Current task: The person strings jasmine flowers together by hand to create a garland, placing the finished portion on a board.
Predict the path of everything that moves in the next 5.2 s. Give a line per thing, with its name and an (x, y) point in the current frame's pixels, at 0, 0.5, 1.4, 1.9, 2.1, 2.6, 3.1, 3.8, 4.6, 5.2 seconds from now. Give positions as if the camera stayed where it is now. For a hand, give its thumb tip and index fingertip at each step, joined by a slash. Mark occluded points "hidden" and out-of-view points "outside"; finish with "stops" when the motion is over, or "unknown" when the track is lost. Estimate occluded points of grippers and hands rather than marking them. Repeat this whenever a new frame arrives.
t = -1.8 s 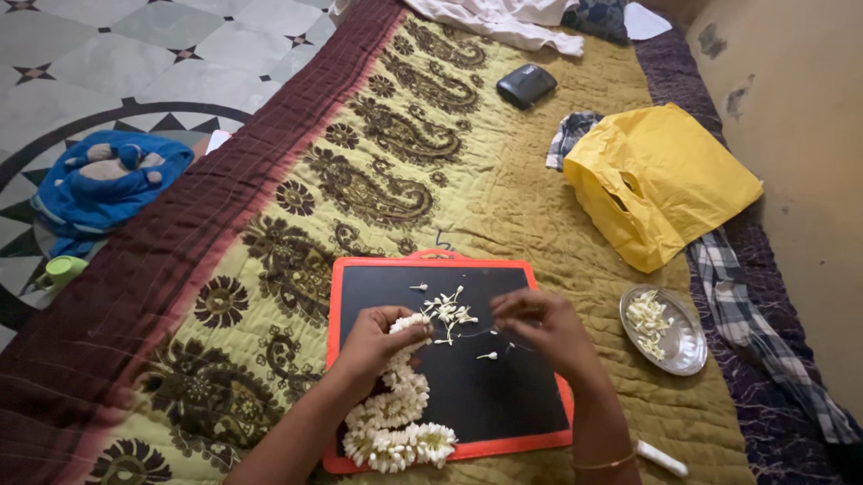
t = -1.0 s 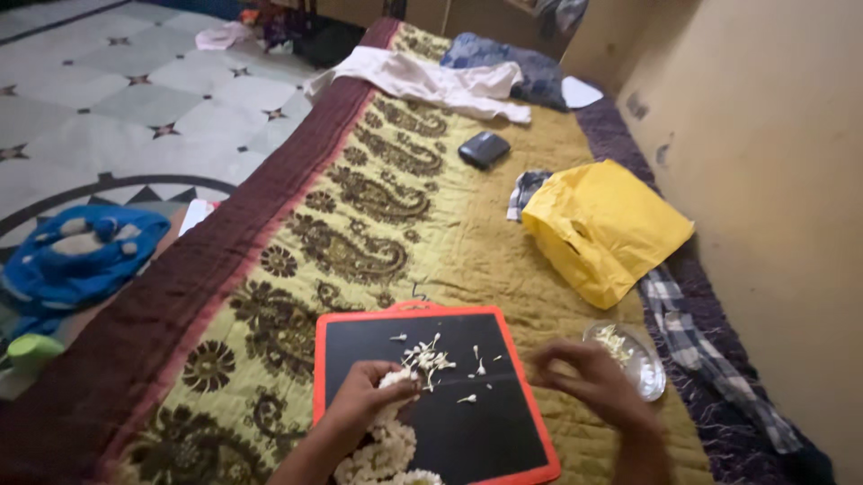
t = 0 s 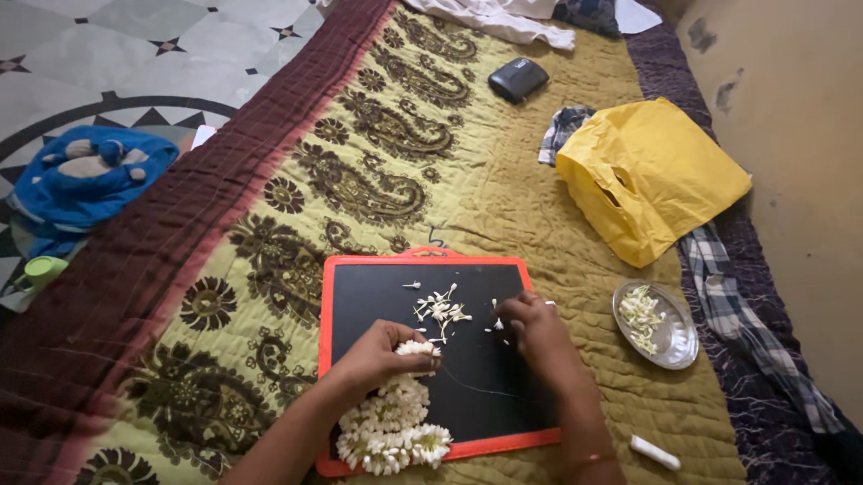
left hand: (436, 367)/(433, 363) (414, 382)/(414, 371) (400, 375)/(397, 366) (402, 376)/(396, 369) (403, 377)/(399, 368) (419, 330)/(424, 333) (421, 339)/(429, 341) (412, 328)/(415, 337) (417, 333)/(421, 341) (420, 336)/(422, 342)
right hand: (515, 324)/(504, 315) (452, 350)/(453, 348) (417, 361)/(421, 358) (416, 360)/(423, 357) (420, 360)/(426, 356) (434, 328)/(433, 333) (440, 334)/(445, 324) (449, 337)/(452, 328) (485, 317)/(478, 312) (502, 333)/(495, 327)

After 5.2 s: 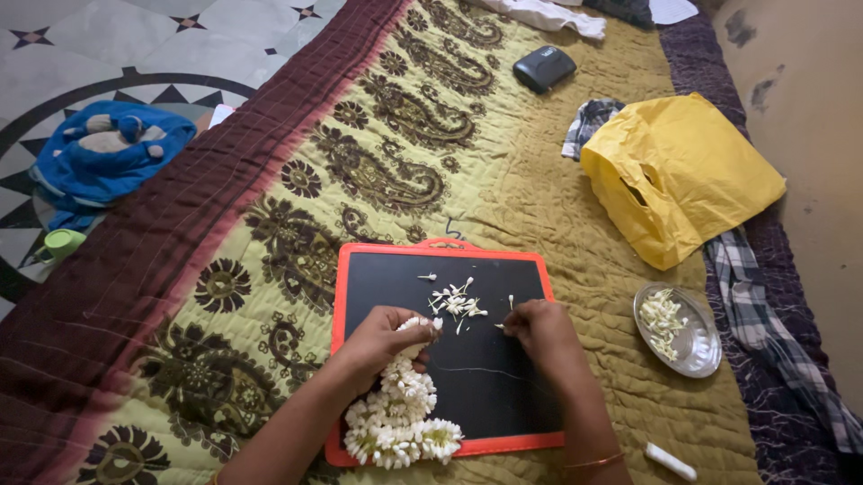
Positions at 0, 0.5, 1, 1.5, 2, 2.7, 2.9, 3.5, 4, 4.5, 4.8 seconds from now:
white jasmine garland: (403, 401) (401, 400) (405, 394) (402, 394) (404, 366) (407, 365) (408, 361) (411, 355) (419, 367) (413, 378) (410, 378)
left hand: (433, 329)/(436, 336) (433, 329)/(435, 335) (426, 313)/(429, 315) (428, 315)/(431, 314) (417, 307)/(420, 304) (434, 329)/(437, 330) (427, 321)/(432, 323) (426, 313)/(432, 321) (444, 348)/(448, 339) (434, 320)/(436, 320) (433, 321)/(444, 315)
right hand: (517, 330)/(510, 324) (516, 326)/(504, 324) (442, 322)/(439, 320) (440, 321)/(438, 318) (446, 334)/(440, 297) (452, 319)/(452, 326) (457, 311)/(458, 319) (471, 296)/(467, 306) (456, 316)/(461, 315) (479, 304)/(479, 314) (471, 308)/(470, 315)

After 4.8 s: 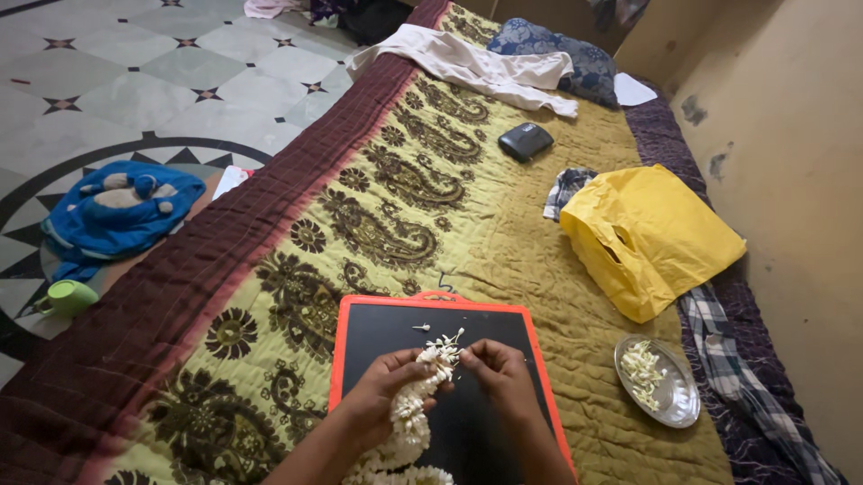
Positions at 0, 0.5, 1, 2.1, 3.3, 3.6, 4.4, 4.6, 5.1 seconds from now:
white jasmine garland: (407, 424) (411, 412) (406, 410) (403, 434) (401, 434) (403, 438) (404, 449) stops
left hand: (430, 367)/(440, 362) (426, 364)/(437, 366) (426, 363)/(427, 360) (431, 368)/(440, 370) (420, 353)/(426, 356) (423, 360)/(427, 360) (442, 406)/(438, 402) stops
right hand: (465, 355)/(464, 362) (460, 356)/(461, 359) (498, 343)/(484, 348) (445, 371)/(445, 341) (509, 355)/(494, 349) (589, 362)/(589, 354) (458, 334)/(465, 336) (458, 328)/(466, 332) (457, 340)/(458, 336)

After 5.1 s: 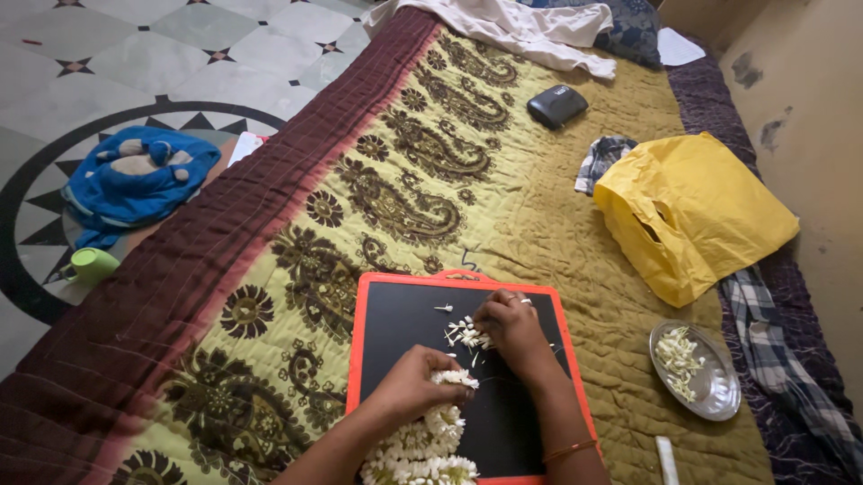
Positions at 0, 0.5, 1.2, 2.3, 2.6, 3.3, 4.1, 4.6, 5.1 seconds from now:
left hand: (469, 395)/(459, 387) (455, 352)/(461, 357) (454, 354)/(456, 358) (465, 388)/(460, 391) (465, 387)/(460, 390) (465, 387)/(460, 391) (448, 342)/(455, 348) stops
right hand: (479, 325)/(480, 321) (474, 353)/(464, 352) (469, 366)/(460, 360) (508, 342)/(503, 341) (504, 341)/(500, 340) (502, 344)/(500, 343) (458, 349)/(454, 344) (474, 357)/(462, 334) (460, 354)/(467, 335)

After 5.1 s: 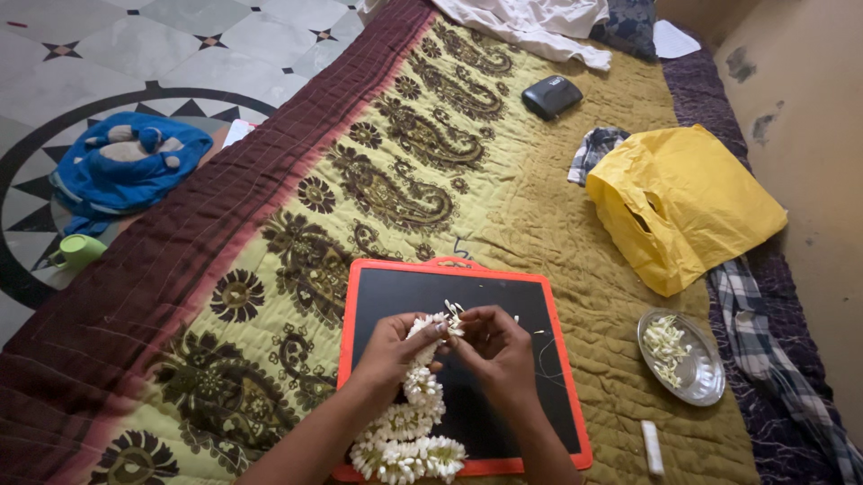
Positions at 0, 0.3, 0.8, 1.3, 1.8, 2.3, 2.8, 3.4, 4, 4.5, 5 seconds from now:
left hand: (441, 324)/(447, 330) (441, 324)/(447, 330) (437, 323)/(442, 326) (439, 328)/(445, 329) (444, 336)/(446, 341) (438, 323)/(444, 322) (456, 351)/(465, 355) (448, 336)/(450, 340) (442, 339)/(458, 336) (441, 327)/(447, 327) (456, 368)/(457, 363)
right hand: (454, 339)/(461, 321) (451, 340)/(457, 321) (456, 340)/(455, 333) (452, 335)/(452, 328) (482, 330)/(479, 335) (481, 358)/(483, 369) (480, 331)/(486, 331) (470, 329)/(472, 306) (466, 352)/(456, 342) (526, 317)/(527, 305) (481, 334)/(483, 329)

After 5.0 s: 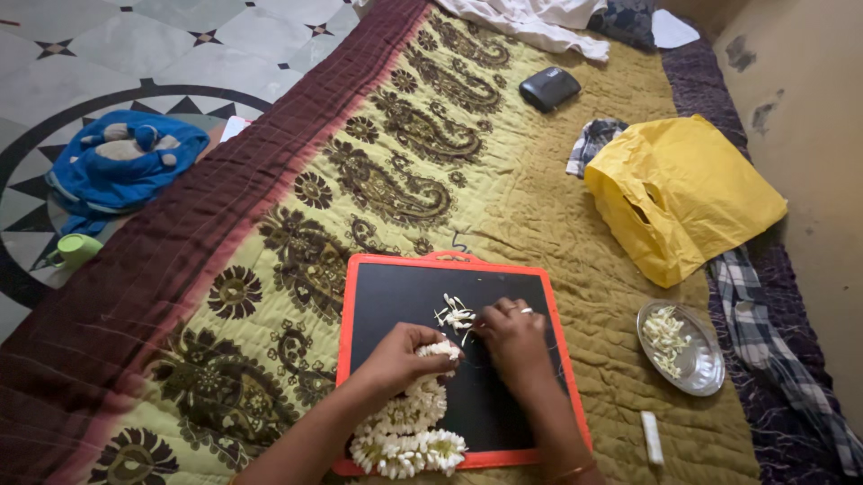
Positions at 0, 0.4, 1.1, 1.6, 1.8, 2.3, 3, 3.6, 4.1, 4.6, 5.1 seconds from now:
left hand: (455, 363)/(456, 358) (457, 367)/(458, 363) (455, 363)/(457, 361) (449, 339)/(458, 338) (453, 342)/(460, 342) (450, 344)/(452, 354) stops
right hand: (480, 329)/(482, 324) (520, 331)/(521, 323) (494, 334)/(496, 330) (475, 329)/(475, 324) (469, 336)/(473, 324) (490, 328)/(496, 323) (498, 313)/(500, 311) (478, 318)/(485, 314) (501, 327)/(495, 327) (488, 322)/(491, 318) (488, 323)/(480, 325)

